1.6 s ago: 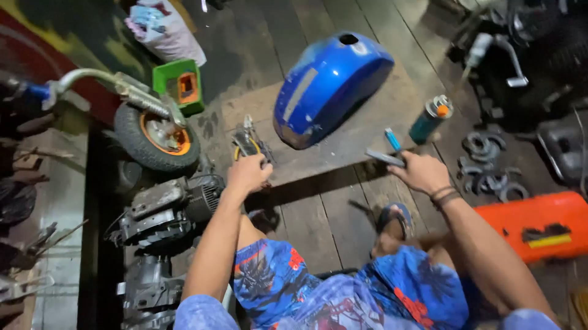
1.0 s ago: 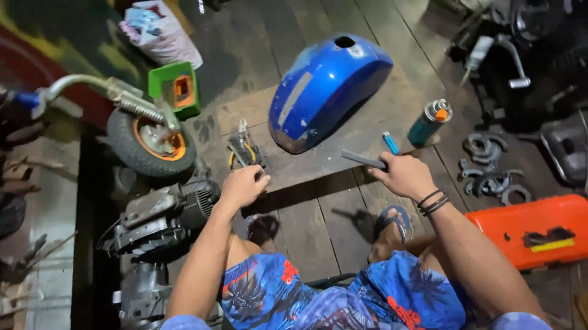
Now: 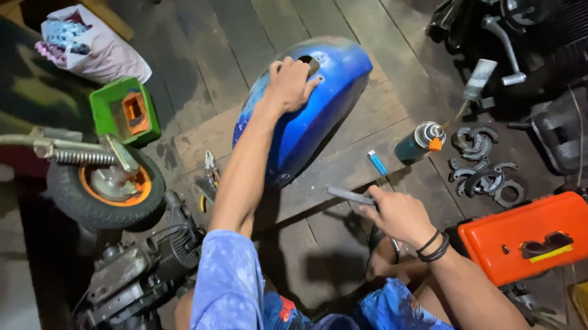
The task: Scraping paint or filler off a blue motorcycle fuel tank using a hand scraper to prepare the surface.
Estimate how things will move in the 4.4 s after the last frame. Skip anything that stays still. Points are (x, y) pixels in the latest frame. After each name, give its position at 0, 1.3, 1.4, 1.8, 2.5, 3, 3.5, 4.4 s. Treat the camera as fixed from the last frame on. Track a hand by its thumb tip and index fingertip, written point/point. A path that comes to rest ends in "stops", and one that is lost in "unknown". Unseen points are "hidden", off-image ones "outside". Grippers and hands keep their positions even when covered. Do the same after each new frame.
blue motorcycle fuel tank: (303, 110) (183, 155) (186, 153) (184, 156) (180, 159) (180, 156) (192, 149) (192, 143)
flat metal hand scraper: (352, 196) (328, 173) (326, 173) (325, 174) (330, 175) (331, 167) (323, 177) (327, 173)
left hand: (317, 80)/(306, 76) (134, 174)/(159, 186) (135, 174)/(160, 186) (129, 177)/(159, 188) (123, 182)/(157, 194) (124, 180)/(154, 194) (142, 168)/(163, 188) (153, 167)/(170, 183)
right hand: (366, 209)/(375, 203) (334, 177)/(347, 189) (331, 174)/(344, 188) (330, 176)/(341, 189) (334, 176)/(346, 188) (334, 169)/(340, 180) (330, 177)/(348, 191) (330, 174)/(347, 187)

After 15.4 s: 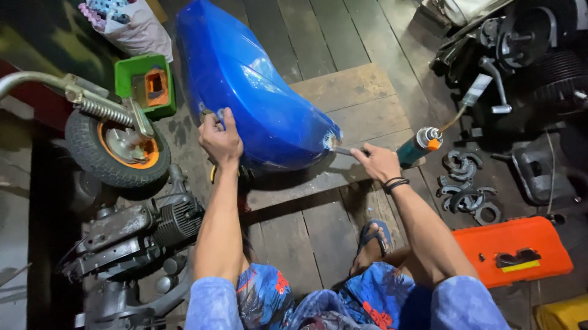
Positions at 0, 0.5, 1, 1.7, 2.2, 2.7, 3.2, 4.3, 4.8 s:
blue motorcycle fuel tank: (244, 96) (244, 96) (245, 96) (245, 94) (242, 96) (243, 95) (242, 98) (251, 96) (269, 88)
flat metal hand scraper: (346, 151) (346, 151) (337, 152) (342, 148) (345, 150) (345, 141) (346, 150) (361, 121) (338, 118)
left hand: (223, 107)/(224, 127) (226, 109)/(224, 126) (227, 109)/(226, 127) (226, 109)/(226, 126) (217, 105)/(217, 124) (219, 106)/(220, 124) (213, 105)/(217, 125) (229, 111)/(222, 128) (246, 125)/(239, 129)
right hand: (352, 151)/(368, 160) (352, 151)/(367, 160) (341, 152)/(357, 162) (348, 145)/(361, 161) (350, 150)/(352, 165) (350, 145)/(348, 159) (350, 155)/(352, 157) (362, 133)/(366, 133) (335, 125)/(329, 114)

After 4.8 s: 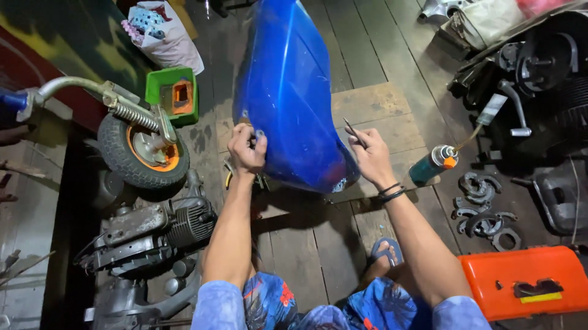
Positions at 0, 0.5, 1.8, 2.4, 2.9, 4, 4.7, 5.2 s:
blue motorcycle fuel tank: (289, 103) (289, 101) (276, 113) (277, 119) (271, 123) (267, 122) (264, 125) (262, 125)
flat metal hand scraper: (356, 134) (339, 120) (395, 141) (393, 137) (400, 139) (433, 128) (400, 155) (367, 173)
left hand: (266, 136)/(259, 140) (254, 125)/(257, 125) (233, 126)/(244, 140) (233, 129)/(245, 144) (218, 125)/(226, 132) (220, 124)/(233, 140) (217, 124)/(225, 131) (218, 121)/(228, 130)
right hand: (351, 141)/(347, 130) (334, 131)/(336, 130) (399, 149)/(395, 145) (398, 146)/(392, 144) (403, 145)/(401, 144) (437, 133)/(426, 130) (399, 165)/(396, 163) (371, 180)/(379, 179)

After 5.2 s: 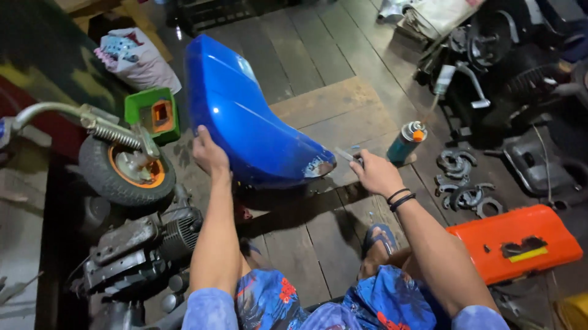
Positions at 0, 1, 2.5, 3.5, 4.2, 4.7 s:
flat metal hand scraper: (348, 157) (344, 146) (344, 167) (340, 153) (353, 142) (333, 153)
right hand: (352, 162)/(361, 161) (347, 151)/(359, 153) (350, 174)/(354, 172) (342, 158)/(344, 158) (354, 147)/(359, 146) (341, 161)/(341, 153)

